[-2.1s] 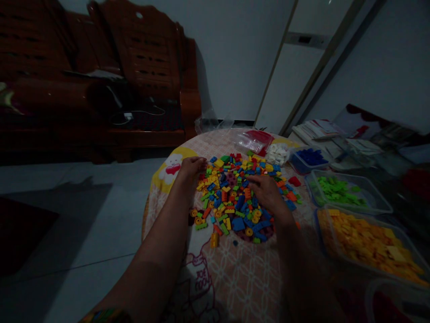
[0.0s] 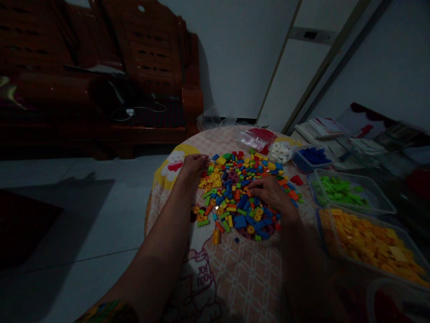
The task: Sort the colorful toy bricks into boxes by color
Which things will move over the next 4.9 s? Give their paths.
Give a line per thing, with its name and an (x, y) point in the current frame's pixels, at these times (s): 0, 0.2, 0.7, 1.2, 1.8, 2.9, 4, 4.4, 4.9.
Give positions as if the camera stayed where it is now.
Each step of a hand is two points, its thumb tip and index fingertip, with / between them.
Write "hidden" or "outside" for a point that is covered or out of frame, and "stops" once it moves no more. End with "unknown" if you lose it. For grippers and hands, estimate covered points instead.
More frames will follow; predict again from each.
dark blue brick: hidden hidden hidden (253, 173) (246, 174) (261, 174) (301, 156) hidden hidden
dark blue brick: hidden hidden hidden hidden hidden hidden hidden (245, 173) (274, 167)
left hand: (209, 157)/(208, 157) (208, 157)/(208, 157) (209, 157)/(208, 157) (220, 153)/(217, 153) (250, 170)/(243, 173) (251, 173)/(247, 174) (244, 170)/(244, 168) (245, 168)/(242, 165) (234, 156)/(232, 153)
right hand: (250, 192)/(245, 192) (243, 204)/(240, 198) (252, 185)/(256, 190) (253, 175)/(256, 178) (243, 176)/(247, 178) (261, 169)/(262, 171) (301, 154)/(307, 149) (245, 174)/(247, 176) (271, 168)/(274, 171)

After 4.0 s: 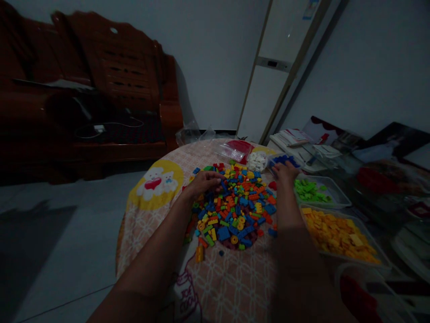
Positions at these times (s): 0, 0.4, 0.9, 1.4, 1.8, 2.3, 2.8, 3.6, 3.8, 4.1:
pile of mixed-color toy bricks: (232, 206) (231, 207) (228, 205) (228, 205) (228, 205) (225, 204) (222, 203) stops
dark blue brick: hidden (225, 184) (252, 176) (277, 162) hidden hidden hidden hidden hidden hidden
left hand: (224, 182)/(224, 179) (225, 179)/(222, 177) (213, 169)/(212, 167) (178, 162)/(177, 158) (171, 165)/(168, 162) (176, 167)/(175, 165) (178, 166)/(176, 164) (178, 168)/(177, 165) (180, 167)/(179, 165) (195, 170)/(193, 166)
right hand: (274, 162)/(278, 157) (225, 185)/(228, 187) (249, 177)/(252, 179) (283, 161)/(285, 160) (267, 184)/(267, 179) (229, 194)/(228, 185) (260, 187)/(258, 185) (244, 196)/(241, 195) (235, 197)/(230, 193) (247, 187)/(241, 184)

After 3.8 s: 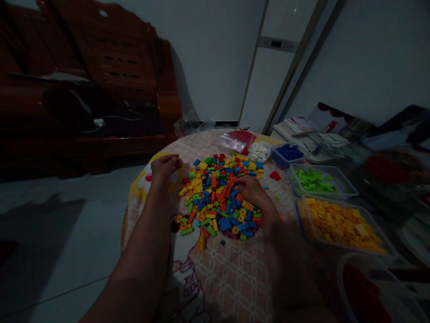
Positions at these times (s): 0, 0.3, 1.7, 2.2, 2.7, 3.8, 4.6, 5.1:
left hand: (179, 159)/(178, 157) (194, 162)/(192, 158) (214, 180)/(214, 166) (216, 182)/(215, 168) (207, 174)/(206, 168) (199, 173)/(198, 173) (194, 181)/(193, 178) (195, 178)/(195, 172)
right hand: (236, 188)/(230, 184) (248, 178)/(242, 175) (243, 187)/(236, 188) (231, 191)/(229, 191) (234, 193)/(229, 188) (284, 170)/(279, 167) (335, 244)/(327, 231) (327, 282)/(332, 301)

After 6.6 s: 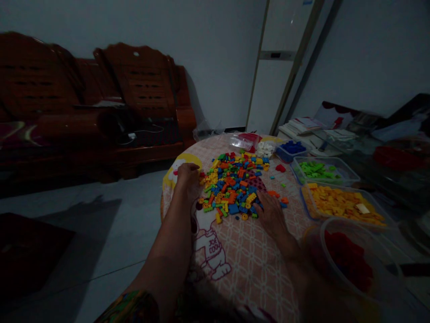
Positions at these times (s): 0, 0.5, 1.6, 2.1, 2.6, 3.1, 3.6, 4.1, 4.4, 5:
right hand: (255, 204)/(255, 192) (255, 204)/(256, 193) (255, 203)/(257, 194) (276, 198)/(281, 189) (274, 194)/(273, 186) (273, 197)/(274, 190) (257, 195)/(254, 186) (259, 199)/(257, 199) (337, 227)/(332, 225) (267, 173)/(270, 166)

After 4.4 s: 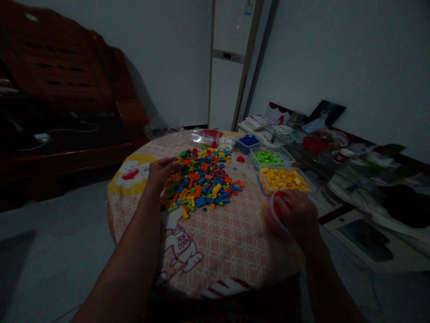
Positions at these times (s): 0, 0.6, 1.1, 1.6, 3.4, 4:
left hand: (179, 164)/(178, 161) (166, 167)/(166, 164) (162, 166)/(161, 163) (163, 166)/(162, 164) (160, 166)/(160, 165) (155, 166)/(155, 165)
right hand: (280, 197)/(278, 196) (230, 166)/(231, 159) (233, 163)/(232, 163) (209, 154)/(205, 155) unknown

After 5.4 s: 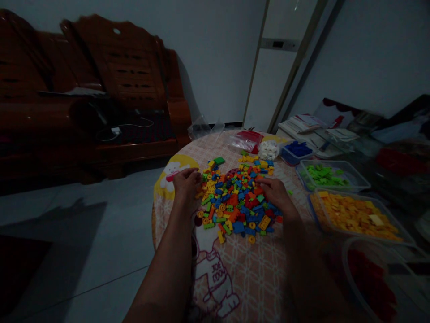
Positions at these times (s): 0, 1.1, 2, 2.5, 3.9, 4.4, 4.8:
small red brick: hidden hidden hidden hidden (253, 207) (311, 232) (373, 256)
right hand: (262, 184)/(253, 181) (274, 207)/(266, 202) (296, 225)/(288, 216) (330, 238)/(318, 228) (254, 216)/(245, 213) (320, 237)/(301, 224) (387, 256)/(362, 237)

